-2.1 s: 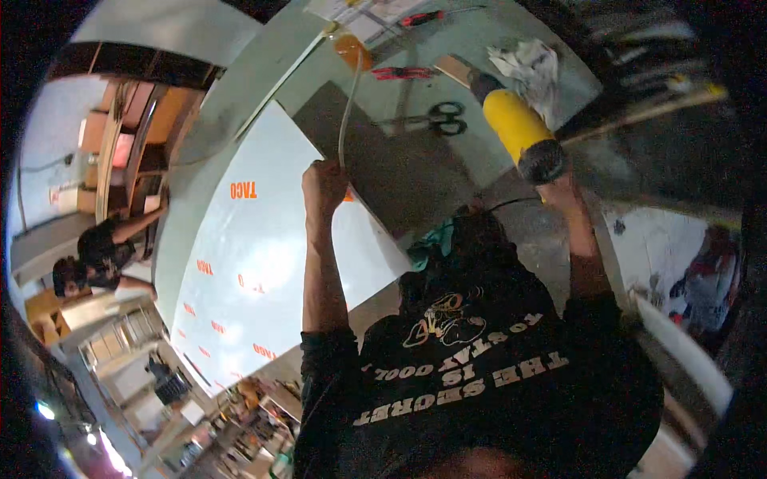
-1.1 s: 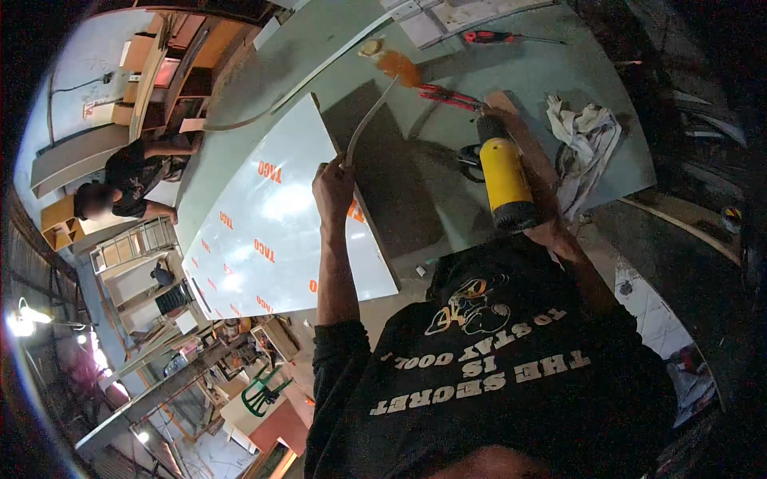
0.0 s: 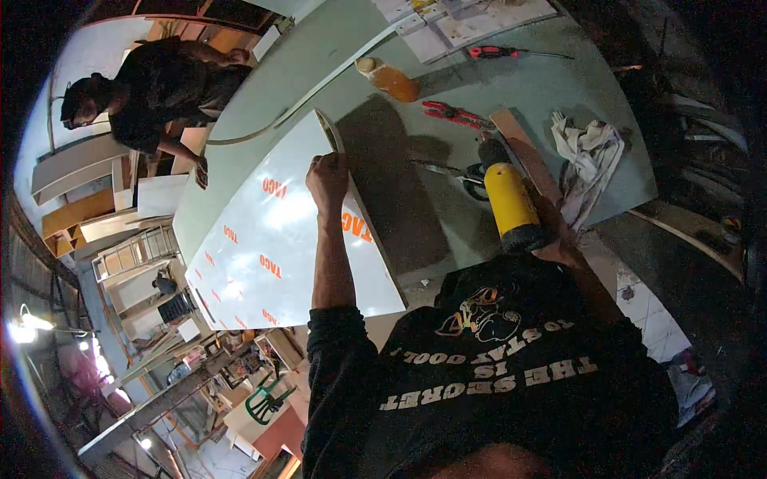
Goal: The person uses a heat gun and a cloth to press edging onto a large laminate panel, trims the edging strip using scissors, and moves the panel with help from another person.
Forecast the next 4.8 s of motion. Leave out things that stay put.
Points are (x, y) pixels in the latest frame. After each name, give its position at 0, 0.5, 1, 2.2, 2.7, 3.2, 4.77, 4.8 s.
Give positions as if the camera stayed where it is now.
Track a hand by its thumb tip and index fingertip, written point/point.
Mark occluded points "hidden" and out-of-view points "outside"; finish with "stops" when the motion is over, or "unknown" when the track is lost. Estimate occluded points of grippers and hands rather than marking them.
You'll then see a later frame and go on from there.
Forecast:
yellow heat gun: (509, 199) (511, 200) (512, 203) (401, 135) (365, 106) (390, 120) (481, 269) (482, 271)
short edging strip: (346, 168) (350, 179) (353, 191) (369, 219) stops
left hand: (342, 157)/(340, 157) (339, 155)/(333, 157) (325, 132)/(308, 125) (340, 252)/(315, 246) (344, 280)/(322, 273) (347, 275)/(323, 269) (352, 281)/(324, 266) (352, 281)/(324, 266)
right hand: (535, 225)/(537, 202) (535, 224)/(535, 207) (535, 223)/(534, 213) (395, 158)/(402, 163) (363, 128)/(368, 134) (387, 147)/(390, 147) (485, 291)/(483, 285) (486, 294)/(483, 287)

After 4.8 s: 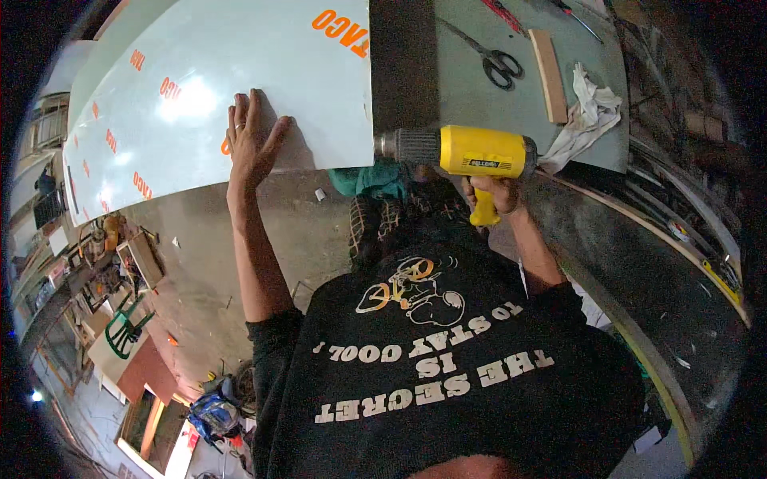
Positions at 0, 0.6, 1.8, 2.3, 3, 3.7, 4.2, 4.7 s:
yellow heat gun: (475, 153) (488, 159) (516, 158) stops
left hand: (287, 120)/(254, 92) (298, 124)/(270, 95) (368, 147)/(351, 109) (348, 148)/(316, 113) (336, 133)/(316, 105) (338, 139)/(317, 97) (350, 156)/(331, 97) (343, 160)/(340, 112)
right hand: (475, 181)/(466, 175) (487, 187)/(475, 179) (510, 178)/(498, 174) stops

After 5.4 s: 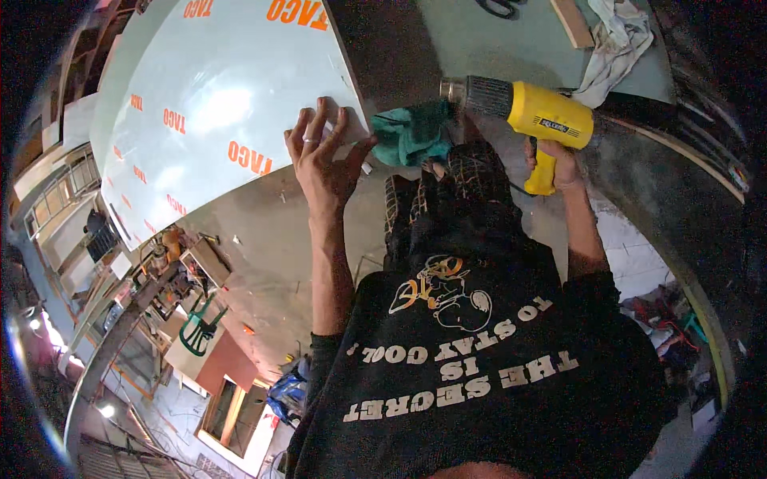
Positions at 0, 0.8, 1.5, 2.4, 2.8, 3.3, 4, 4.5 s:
yellow heat gun: (542, 115) (545, 114) (544, 115) (525, 69) (499, 86) (483, 99) (493, 43) (454, 74)
left hand: (369, 144)/(346, 112) (385, 141)/(355, 110) (394, 139)/(356, 98) (346, 76)/(309, 45) outside (312, 25)/outside (352, 165)/(363, 147) (288, 170)/(277, 137)
right hand: (542, 142)/(530, 138) (543, 143)/(533, 139) (542, 147)/(532, 142) (527, 92)/(516, 93) (506, 105)/(498, 104) (524, 117)/(507, 102) (499, 80)/(505, 50) (469, 125)/(475, 92)

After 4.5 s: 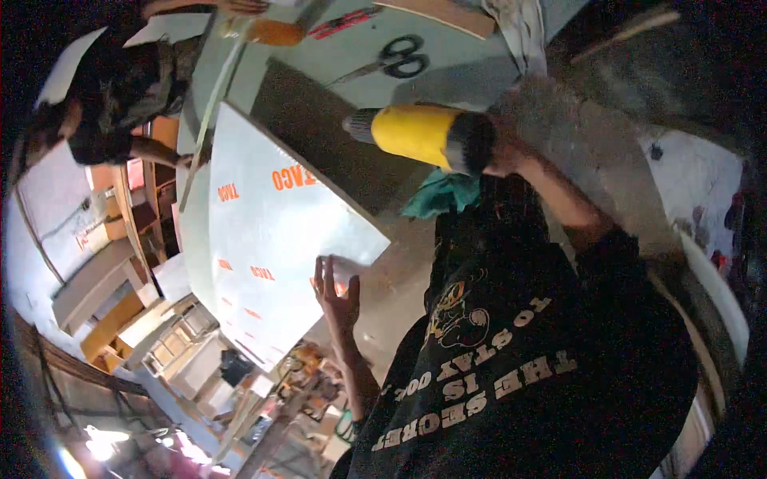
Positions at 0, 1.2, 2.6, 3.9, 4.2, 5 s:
yellow heat gun: (419, 135) (502, 159) outside outside stops
large white laminate panel: (276, 234) (276, 234) (276, 234) (265, 210) (277, 221) (285, 210)
short edging strip: (309, 170) (309, 170) (309, 170) (296, 108) (303, 117) (301, 118)
left hand: (352, 277)/(330, 258) (387, 152)/(393, 152) (391, 194)/(396, 178) (367, 179)/(380, 175) (370, 187)/(388, 184) (370, 183)/(386, 173)
right hand: (453, 172)/(441, 140) (513, 181)/(506, 157) outside (227, 75)/(233, 70) (238, 82)/(244, 79) (326, 118)/(318, 113)

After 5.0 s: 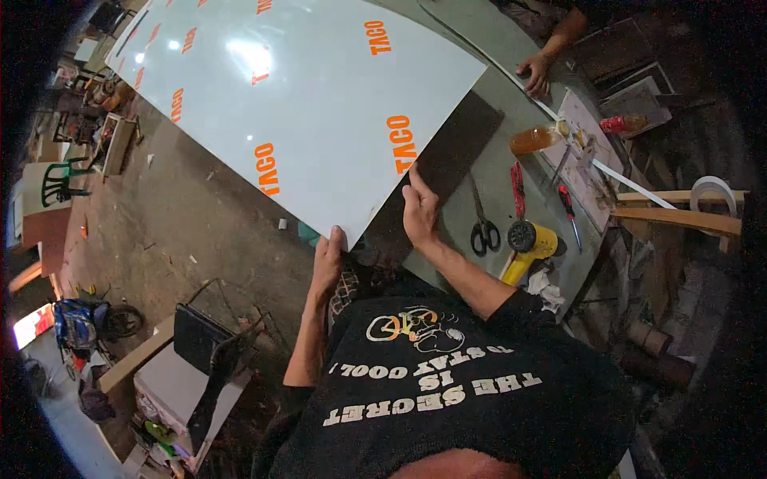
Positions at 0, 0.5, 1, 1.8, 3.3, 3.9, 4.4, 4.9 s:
large white laminate panel: (294, 96) (292, 109) (276, 108) (296, 68) stops
black scissors: (482, 224) (482, 224) (482, 224) (481, 214) (460, 231) (556, 93) (521, 62) (514, 59)
short edging strip: (416, 159) (415, 166) (413, 166) (430, 150) stops
left hand: (336, 229)/(345, 238) (338, 225)/(351, 247) (346, 232)/(347, 256) (374, 214)/(384, 178) (480, 76)/(474, 60) (433, 67)/(427, 45) (425, 57)/(422, 46) (425, 56)/(424, 48)
right hand: (410, 185)/(414, 165) (389, 235)/(392, 213) (366, 263)/(375, 243) (480, 233)/(496, 218) (453, 249)/(467, 231) (544, 95)/(547, 97) (503, 56)/(523, 77) (507, 61)/(520, 76)

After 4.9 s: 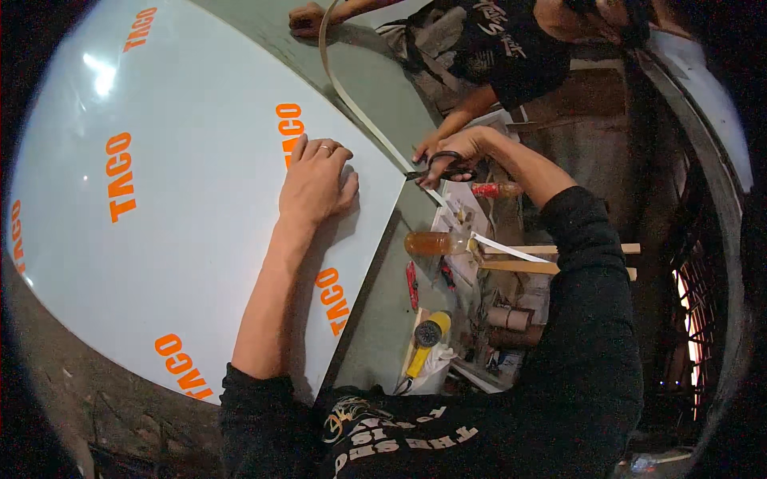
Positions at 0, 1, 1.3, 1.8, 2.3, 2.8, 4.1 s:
large white laminate panel: (180, 192) (180, 192) (180, 192) (180, 192) (146, 185) (161, 182) (138, 194)
black scissors: (436, 169) (380, 331) stops
short edging strip: (361, 287) (361, 287) (361, 287) (361, 287) (354, 297) (331, 291) (335, 288)
left hand: (349, 172)/(347, 156) (290, 266)/(282, 233) unknown
right hand: (433, 177)/(437, 188) (376, 354)/(377, 332) (366, 345)/(372, 315) (360, 356)/(382, 328) (339, 364)/(347, 336) (348, 379)/(343, 355) (315, 354)/(306, 314)

